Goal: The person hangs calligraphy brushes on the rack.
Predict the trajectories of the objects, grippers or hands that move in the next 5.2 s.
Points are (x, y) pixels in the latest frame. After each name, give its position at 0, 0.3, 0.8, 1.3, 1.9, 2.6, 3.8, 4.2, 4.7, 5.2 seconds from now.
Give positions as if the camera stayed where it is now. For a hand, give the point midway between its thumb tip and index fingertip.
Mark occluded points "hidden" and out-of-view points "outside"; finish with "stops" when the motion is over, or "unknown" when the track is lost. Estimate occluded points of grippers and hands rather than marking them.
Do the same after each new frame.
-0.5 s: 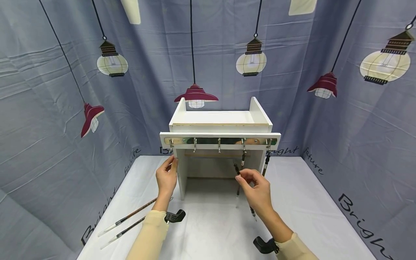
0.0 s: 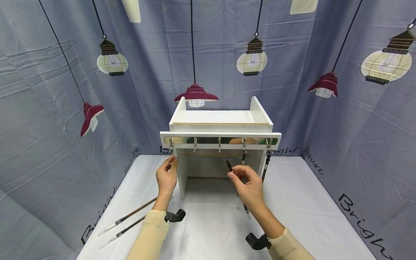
brown calligraphy brush with black ends: (239, 189) (235, 187) (232, 187) (232, 188) (227, 187) (220, 183) stops
right hand: (236, 173) (232, 172) (229, 169) (228, 169) (227, 168) (224, 166) (223, 165) (224, 166) (229, 166) (245, 169)

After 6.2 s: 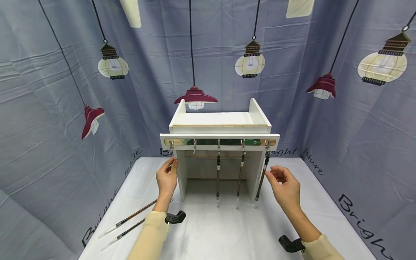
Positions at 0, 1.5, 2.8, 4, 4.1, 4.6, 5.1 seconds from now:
left hand: (181, 158) (181, 159) (181, 159) (174, 173) (172, 176) (166, 185) (165, 192)
right hand: (274, 170) (267, 161) stops

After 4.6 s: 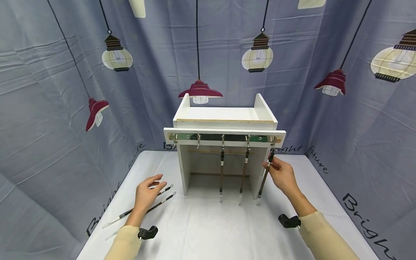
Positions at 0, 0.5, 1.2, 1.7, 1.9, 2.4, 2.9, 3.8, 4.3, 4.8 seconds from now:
left hand: (169, 179) (168, 185) (166, 192) (165, 196) (165, 197) stops

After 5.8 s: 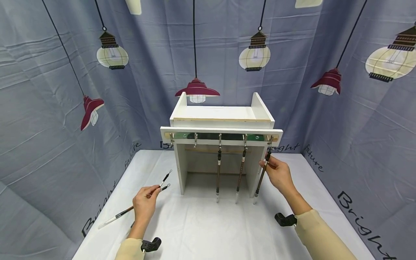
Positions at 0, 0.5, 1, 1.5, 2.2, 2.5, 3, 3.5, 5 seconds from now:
dark brown calligraphy brush with black ends: (147, 204) (149, 203) (151, 200) (156, 197) (167, 192) (170, 189) (174, 186) (179, 183) (184, 182)
left hand: (165, 187) (165, 185) (168, 183) (172, 182) (180, 176) (184, 174) (187, 171) (191, 168) (196, 166)

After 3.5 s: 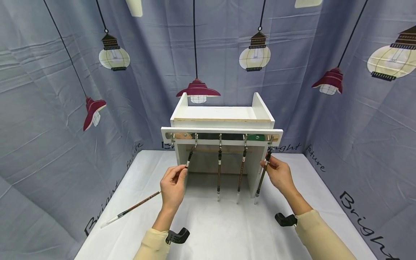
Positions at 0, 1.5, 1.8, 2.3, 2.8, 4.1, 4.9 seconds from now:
dark brown calligraphy brush with black ends: (179, 183) (185, 182) (186, 182) (191, 181) (196, 179) (198, 175) (198, 175)
left hand: (192, 168) (197, 167) (197, 167) (199, 167) (202, 166) (199, 164) (183, 172)

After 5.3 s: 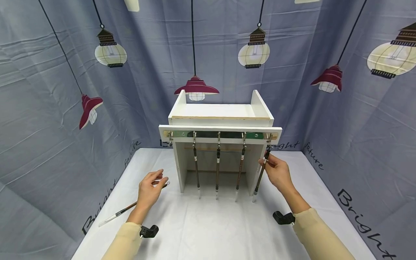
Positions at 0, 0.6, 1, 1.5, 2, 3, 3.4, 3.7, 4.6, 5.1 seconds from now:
reddish-brown calligraphy brush with black ends: (135, 204) (135, 204) (135, 204) (135, 204) (135, 204) (134, 203) (135, 200) (136, 195) (140, 186) (143, 185)
left hand: (170, 174) (158, 180) (155, 184) (152, 191) (153, 194) (154, 195) (154, 190) (154, 185) (154, 175) (155, 172)

